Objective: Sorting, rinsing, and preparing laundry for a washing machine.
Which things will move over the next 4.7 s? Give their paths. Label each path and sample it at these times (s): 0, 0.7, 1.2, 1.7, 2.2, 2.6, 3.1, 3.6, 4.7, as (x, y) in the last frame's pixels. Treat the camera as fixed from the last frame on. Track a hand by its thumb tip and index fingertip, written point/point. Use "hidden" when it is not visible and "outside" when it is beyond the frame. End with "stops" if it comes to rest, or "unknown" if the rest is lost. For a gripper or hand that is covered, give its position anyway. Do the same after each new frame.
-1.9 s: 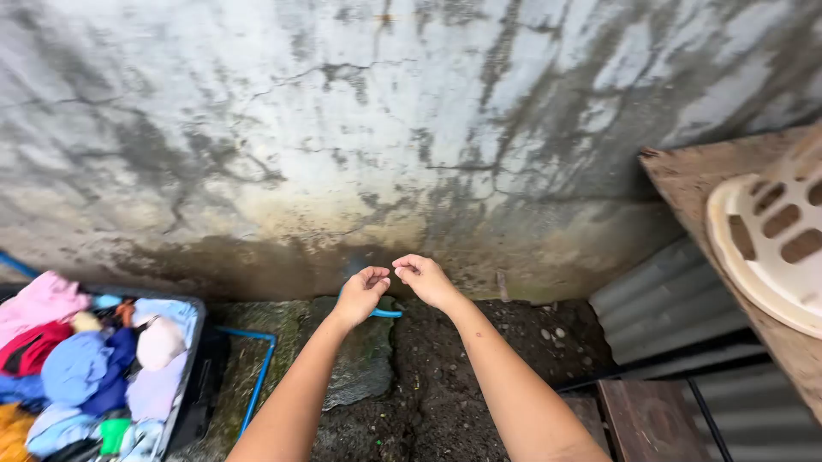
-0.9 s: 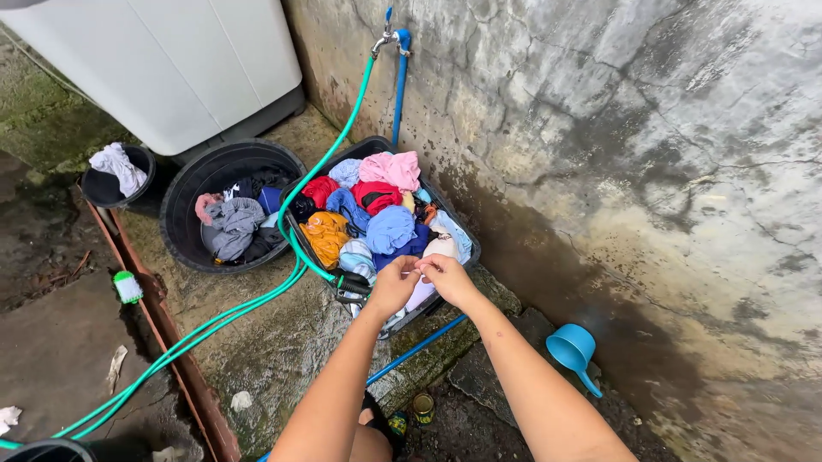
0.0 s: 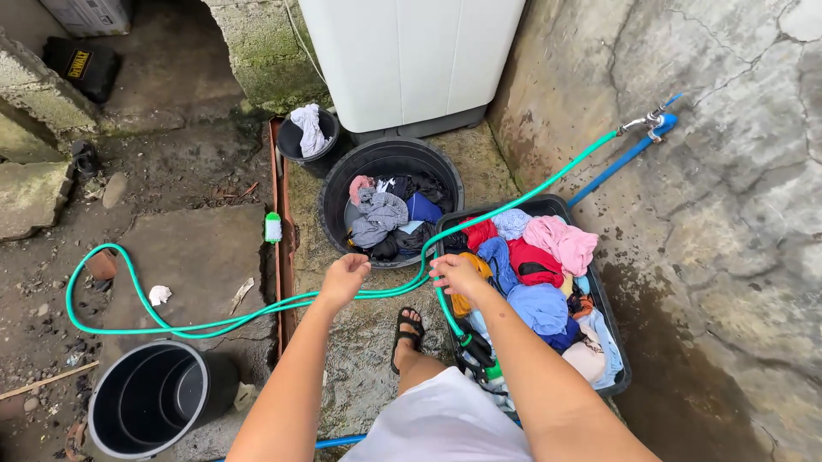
round black basin with dark clothes: (392, 203) (392, 203) (392, 203) (392, 203) (395, 255) (398, 260) (373, 297) (366, 384) outside
left hand: (368, 264)/(365, 260) (352, 146)/(352, 140) (370, 161)/(377, 157) (385, 187)/(397, 176) (401, 209)/(412, 189) (401, 205)/(410, 189) (404, 220)/(408, 219) (416, 300)/(426, 301) (437, 340)/(444, 346)
right hand: (437, 265)/(430, 265) (425, 196)/(418, 202) (389, 244)/(386, 251) (384, 298)/(382, 308) (380, 341)/(380, 361) (380, 350)/(371, 364) (340, 378)/(337, 391) outside (432, 365)/(435, 369)

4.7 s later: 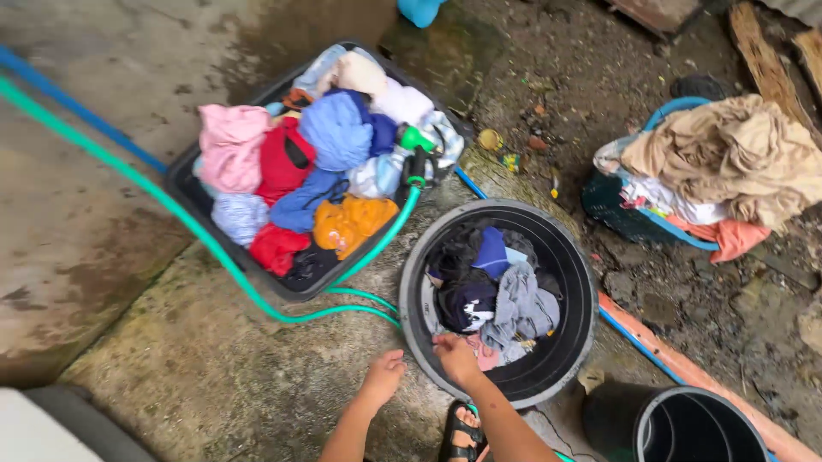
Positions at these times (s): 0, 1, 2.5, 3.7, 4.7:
green hose with spray nozzle: (398, 226) (398, 226) (262, 216) (274, 209) (288, 242)
pink garment: (232, 146) (232, 146) (232, 146) (257, 196) (298, 175)
left hand: (406, 361)/(403, 346) (325, 358)/(320, 330) (220, 237)/(217, 224) (287, 247)/(262, 221) (298, 289)/(277, 252)
right hand: (436, 348)/(435, 341) (406, 300)/(428, 295) (291, 173)/(272, 193) (251, 202)/(270, 209) (275, 253)/(297, 250)

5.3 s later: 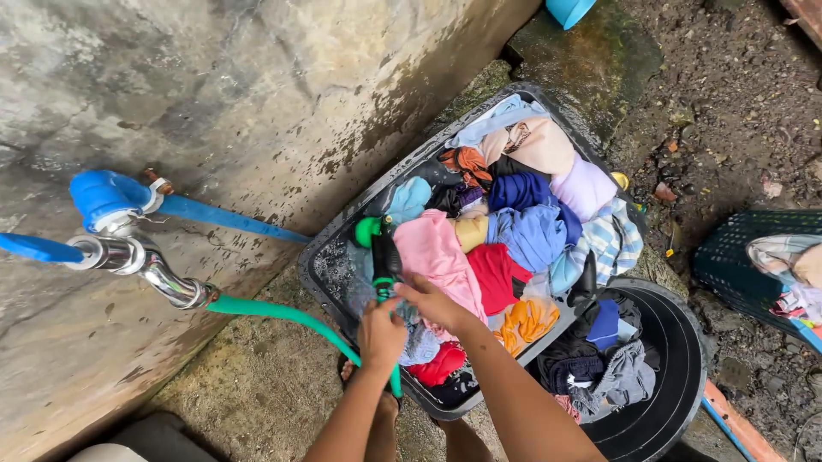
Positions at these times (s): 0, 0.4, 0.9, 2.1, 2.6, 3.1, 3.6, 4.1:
green hose with spray nozzle: (384, 285) (664, 316) (752, 260) (559, 301) (427, 193) stops
blue and white checkered cloth: (608, 244) (608, 244) (597, 218) (610, 253) (610, 253) (610, 253) hidden hidden
left hand: (395, 314)/(399, 297) (549, 323)/(547, 311) (570, 238)/(597, 205) (554, 276)/(556, 225) (515, 232)/(516, 219) (494, 332)/(478, 341) outside unknown
right hand: (397, 288)/(403, 281) (587, 286)/(596, 286) (650, 229)/(676, 228) (535, 247)/(536, 244) (564, 241)/(567, 234) (511, 333)/(520, 334) outside unknown

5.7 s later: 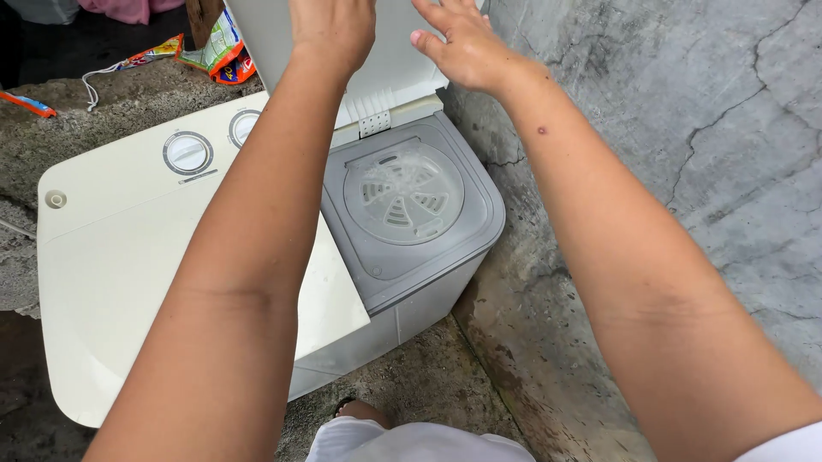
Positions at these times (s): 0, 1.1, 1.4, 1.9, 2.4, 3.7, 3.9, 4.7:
white spin dryer lid: (372, 64) (344, 79) stops
translucent hinged inner lid: (403, 193) (362, 127) (370, 112) (366, 92) stops
perforated white plastic disc: hidden (416, 254) (416, 254) hidden hidden (434, 174) (373, 190) (338, 207)
left hand: (358, 15)/(352, 12) (402, 140)/(406, 96) (411, 179)/(406, 147) (439, 241)/(439, 239) (457, 240)/(462, 231) (435, 166)/(427, 156) (383, 152)/(382, 140) (440, 233)/(448, 212)

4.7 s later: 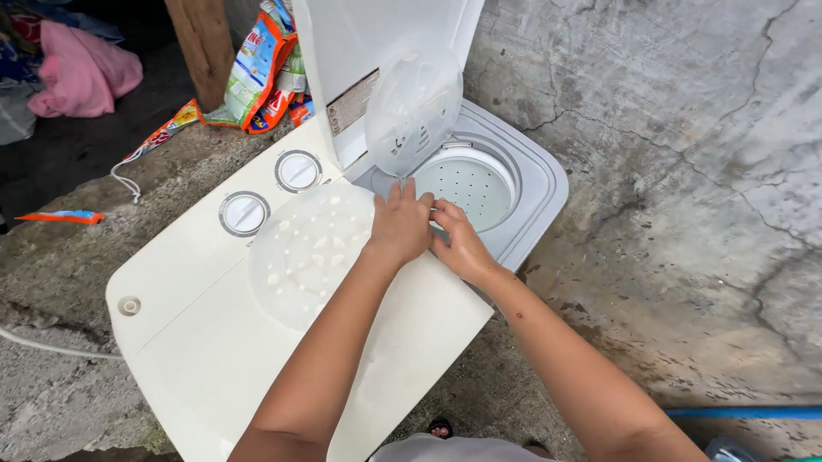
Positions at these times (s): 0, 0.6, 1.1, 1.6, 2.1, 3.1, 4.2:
left hand: (428, 230)/(426, 204) (669, 460)/(676, 446) outside outside outside outside outside/(803, 332)
right hand: (433, 241)/(421, 222) outside/(670, 457) outside outside outside outside outside/(814, 351)

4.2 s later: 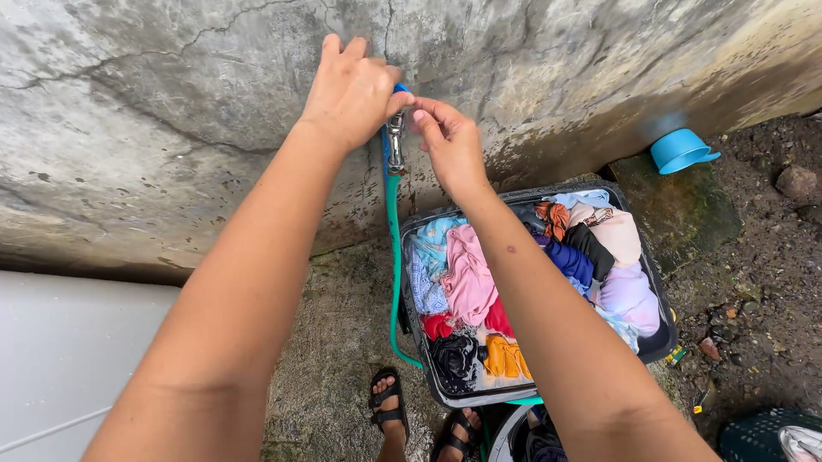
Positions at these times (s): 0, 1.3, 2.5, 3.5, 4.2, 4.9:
orange garment: (507, 358) (487, 337) (489, 321) (504, 296) (495, 274) (490, 283)
blue faucet handle: (399, 92) hidden hidden hidden (360, 63) (360, 63)
left hand: (409, 99)/(384, 92) (466, 319)/(463, 313) (478, 359)/(470, 338) (510, 277)/(498, 285) (410, 256)/(419, 265) (466, 267)/(456, 254)
right hand: (419, 116)/(411, 106) (478, 334)/(477, 334) (480, 359)/(481, 345) (516, 275)/(507, 279) (585, 251)/(573, 253) (549, 288)/(539, 278)

